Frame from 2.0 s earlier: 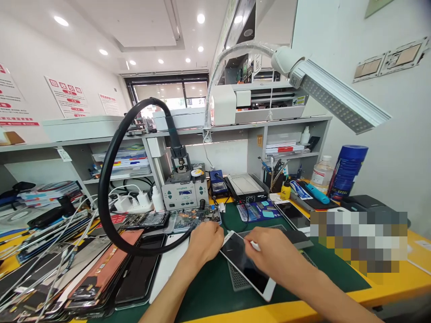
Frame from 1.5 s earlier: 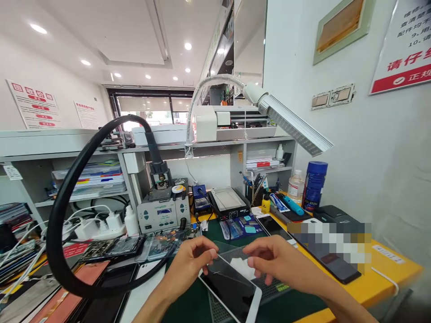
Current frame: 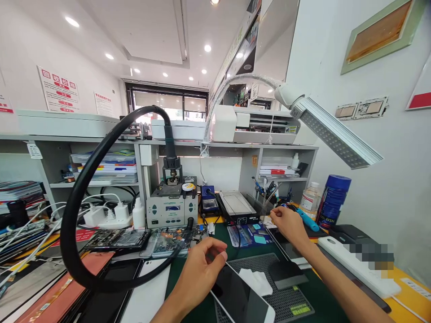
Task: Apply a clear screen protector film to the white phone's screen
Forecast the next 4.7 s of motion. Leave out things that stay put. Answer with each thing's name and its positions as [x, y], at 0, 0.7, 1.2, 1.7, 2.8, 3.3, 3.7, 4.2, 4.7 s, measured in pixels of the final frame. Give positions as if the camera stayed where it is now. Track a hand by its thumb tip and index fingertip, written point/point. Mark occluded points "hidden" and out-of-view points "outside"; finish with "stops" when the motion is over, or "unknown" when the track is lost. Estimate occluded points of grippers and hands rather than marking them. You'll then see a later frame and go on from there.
clear screen protector film: [263, 203] [258, 207] [256, 205] [255, 203] hidden hidden hidden [238, 206] [243, 204]
left hand: [226, 251]/[227, 251] [229, 253]/[228, 255] [231, 254]/[228, 256] [232, 255]/[229, 258] [232, 255]/[229, 259] [233, 256]/[230, 259] [232, 256]/[229, 259] [231, 259]/[230, 260] [203, 232]/[202, 242]
right hand: [269, 213]/[272, 213] [263, 217]/[266, 213] [261, 217]/[265, 214] [260, 211]/[262, 209] unknown

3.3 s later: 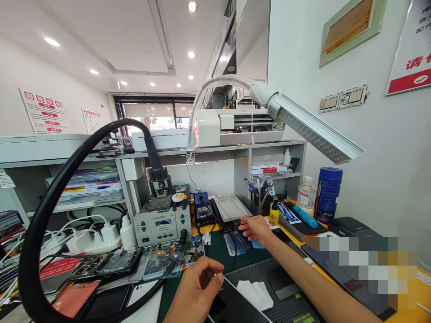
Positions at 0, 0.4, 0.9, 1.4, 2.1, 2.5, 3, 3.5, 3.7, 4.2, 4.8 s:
clear screen protector film: hidden hidden [233, 211] [236, 209] [250, 204] [257, 204] [226, 285] [218, 254] [215, 255] [190, 240] [183, 243]
clear plastic sleeve: [158, 262] [158, 262] [158, 262] [158, 262] [166, 257] [190, 236] [212, 240] [206, 239] [204, 238] [187, 237] [179, 242]
left hand: [226, 271]/[224, 273] [225, 271]/[224, 273] [224, 274]/[224, 274] [191, 248]/[192, 258] [171, 266]/[180, 256] [180, 235]/[178, 232] [207, 228]/[207, 232] [212, 252]/[212, 258] [211, 252]/[211, 256] [180, 239]/[184, 236] [170, 232]/[173, 231]

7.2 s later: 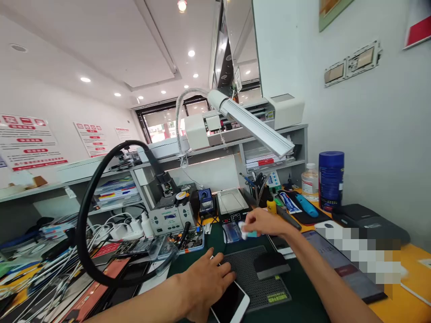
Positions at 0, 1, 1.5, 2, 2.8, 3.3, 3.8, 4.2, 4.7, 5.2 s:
white smartphone: [230, 301] [237, 280] [232, 285] [238, 278] [227, 284] [228, 280] stops
white cleaning cloth: [243, 229] [271, 219] [249, 218] [232, 232] [223, 271] [205, 250] [204, 256] [202, 249] [214, 257] [210, 255]
black squeegee card: [271, 265] [278, 238] stops
left hand: [213, 318]/[236, 279] [231, 312]/[234, 270] [223, 316]/[231, 267] [228, 310]/[231, 255] [207, 276]/[213, 245] [209, 269]/[209, 250] [199, 242]/[206, 250] [197, 241]/[205, 245] [202, 253]/[208, 242] [200, 242]/[201, 245]
right hand: [242, 231]/[249, 232] [265, 217]/[265, 215] [242, 216]/[246, 223] [234, 230]/[239, 237] [222, 257]/[222, 259] [203, 239]/[203, 242] [216, 228]/[209, 239] [203, 246]/[208, 248] [216, 248]/[214, 255] [207, 248]/[211, 256]

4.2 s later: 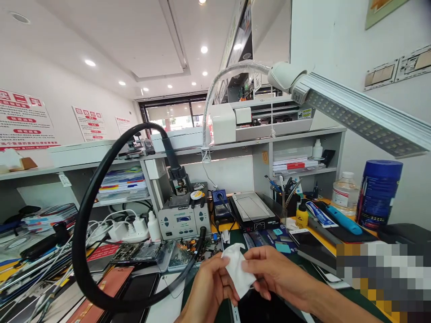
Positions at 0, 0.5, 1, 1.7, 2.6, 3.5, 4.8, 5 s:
white cleaning cloth: [238, 269] [254, 281] [256, 282] [251, 284] [285, 313] [264, 281] [259, 318] [289, 321]
left hand: [230, 257]/[237, 262] [239, 275]/[240, 258] [235, 260]/[234, 263] [248, 283]/[246, 296] [236, 272]/[239, 283] [229, 265]/[234, 275] stops
right hand: [242, 266]/[244, 267] [255, 269]/[252, 278] [252, 272]/[255, 282] [249, 271]/[252, 270] outside/[274, 312] outside/[257, 281] outside outside/[277, 321]

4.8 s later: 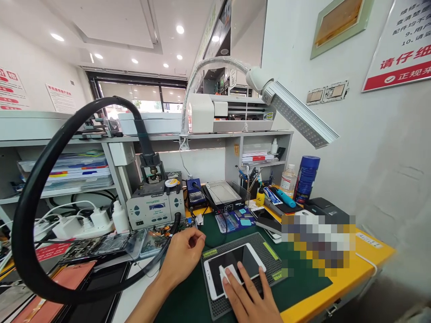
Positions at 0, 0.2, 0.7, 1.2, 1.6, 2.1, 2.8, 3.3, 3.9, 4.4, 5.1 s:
white cleaning cloth: [228, 273] [249, 268] [255, 256] [244, 242] [226, 249] [208, 264] [247, 248] [248, 255] [214, 268] [238, 264] [252, 266]
right hand: [223, 318]/[216, 279] [246, 302]/[241, 269] [254, 286]/[245, 256] [245, 271]/[241, 243] [225, 288]/[221, 250] [198, 308]/[197, 268] [248, 275]/[241, 248] [244, 289]/[238, 257] [203, 313]/[200, 272] [235, 300]/[225, 268] [252, 301]/[242, 269]

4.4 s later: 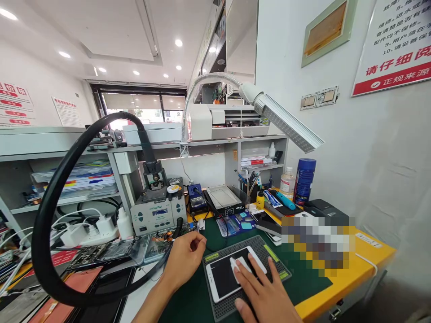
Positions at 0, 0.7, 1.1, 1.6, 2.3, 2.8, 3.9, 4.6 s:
white cleaning cloth: [238, 266] [252, 268] [221, 280] [217, 286] [252, 259] [243, 246] [214, 278] [252, 264]
right hand: [236, 302]/[227, 271] [253, 303]/[242, 271] outside/[211, 286] outside/[205, 293] [255, 291]/[245, 263] [247, 268]/[240, 245] [206, 318]/[199, 286] [254, 295]/[245, 268]

